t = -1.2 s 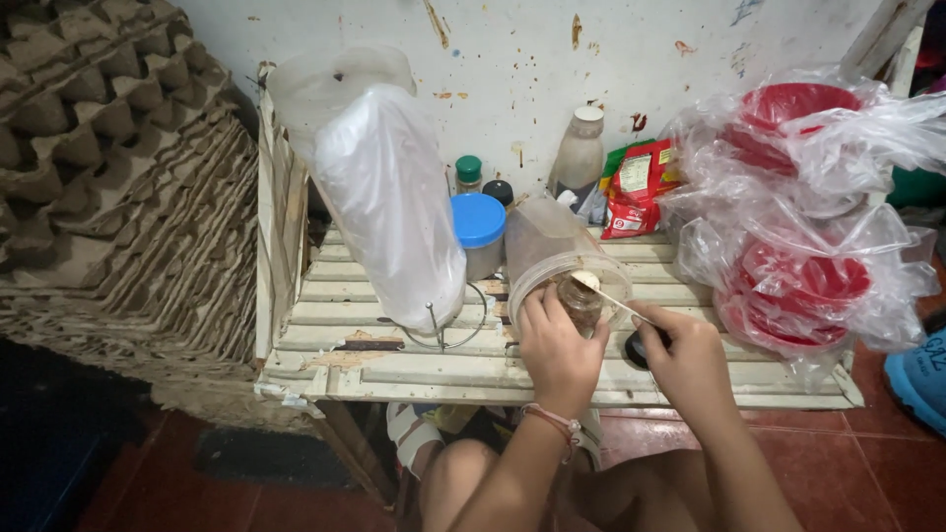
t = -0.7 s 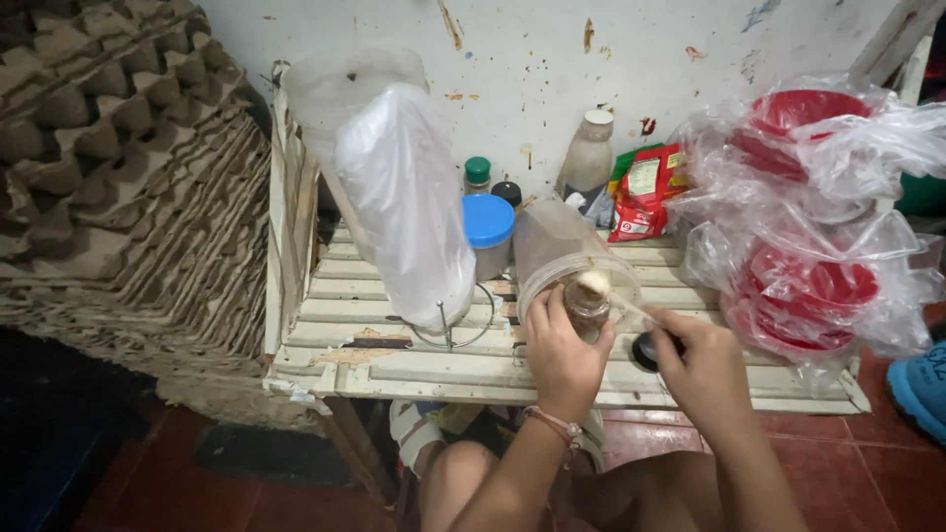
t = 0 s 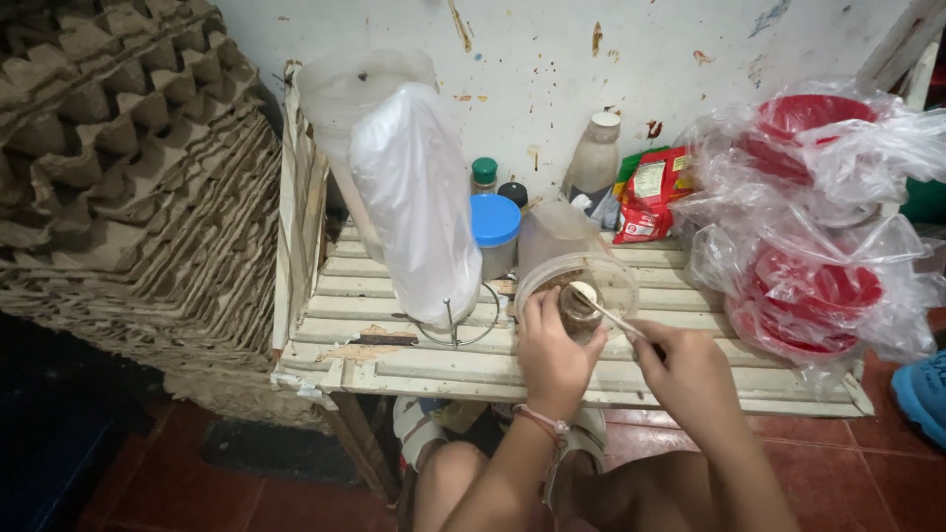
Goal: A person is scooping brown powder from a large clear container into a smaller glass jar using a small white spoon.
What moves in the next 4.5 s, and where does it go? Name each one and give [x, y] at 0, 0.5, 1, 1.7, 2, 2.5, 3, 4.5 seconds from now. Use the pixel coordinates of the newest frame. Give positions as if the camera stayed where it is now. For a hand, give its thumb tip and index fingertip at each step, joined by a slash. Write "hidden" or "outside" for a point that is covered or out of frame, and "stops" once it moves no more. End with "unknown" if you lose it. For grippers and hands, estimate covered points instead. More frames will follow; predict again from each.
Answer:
small white spoon: [606, 310] [613, 304] [565, 311] [526, 323] [518, 340] stops
small glass jar: [579, 313] [567, 328] [522, 355] [491, 360] [480, 360] [473, 369] [466, 368] [500, 385]
black jar lid: [655, 350] [655, 350] [655, 350] [655, 350] [649, 336] [670, 324] [481, 334] [506, 351]
left hand: [603, 323]/[558, 290] [589, 342]/[551, 304] [544, 375]/[500, 331] [513, 375]/[469, 338] [502, 377]/[458, 341] [460, 366]/[436, 346] [497, 398]/[447, 351] [525, 412]/[481, 364]
right hand: [635, 341]/[622, 327] [638, 328]/[625, 316] [595, 328]/[590, 323] [549, 329]/[558, 315] [619, 355]/[637, 351] [643, 331]/[689, 334] [482, 367]/[458, 331] [487, 384]/[503, 339]

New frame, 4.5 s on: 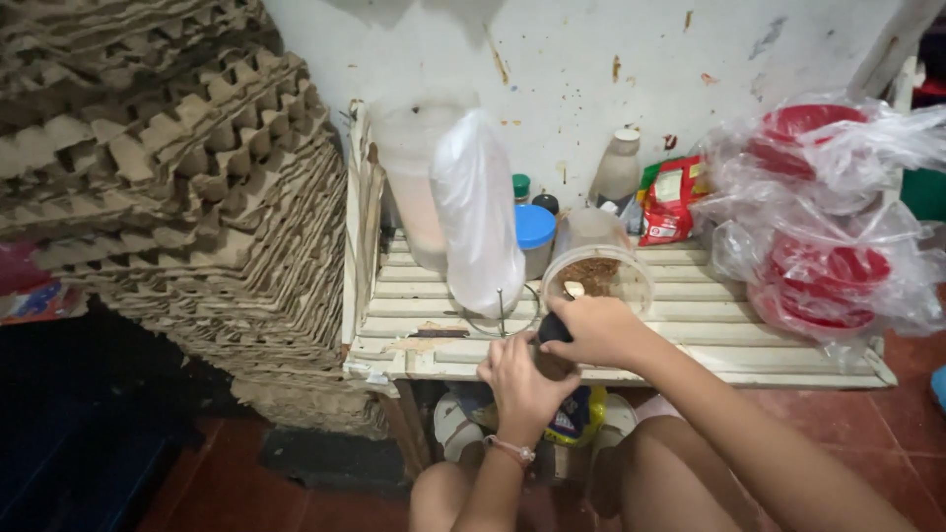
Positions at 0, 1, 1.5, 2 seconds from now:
small white spoon: [576, 293] [647, 299] hidden hidden
small glass jar: [554, 355] [728, 343] [734, 347] [636, 292]
black jar lid: [556, 330] [728, 316] [725, 318] [631, 268]
large clear plastic container: [596, 266] [630, 258] [537, 289] [381, 290]
left hand: [577, 378]/[536, 340] [590, 264]/[591, 285] [478, 236]/[460, 294] [316, 277]/[316, 298]
right hand: [545, 351]/[555, 316] [721, 324]/[747, 311] [728, 327]/[751, 316] [629, 275]/[643, 258]

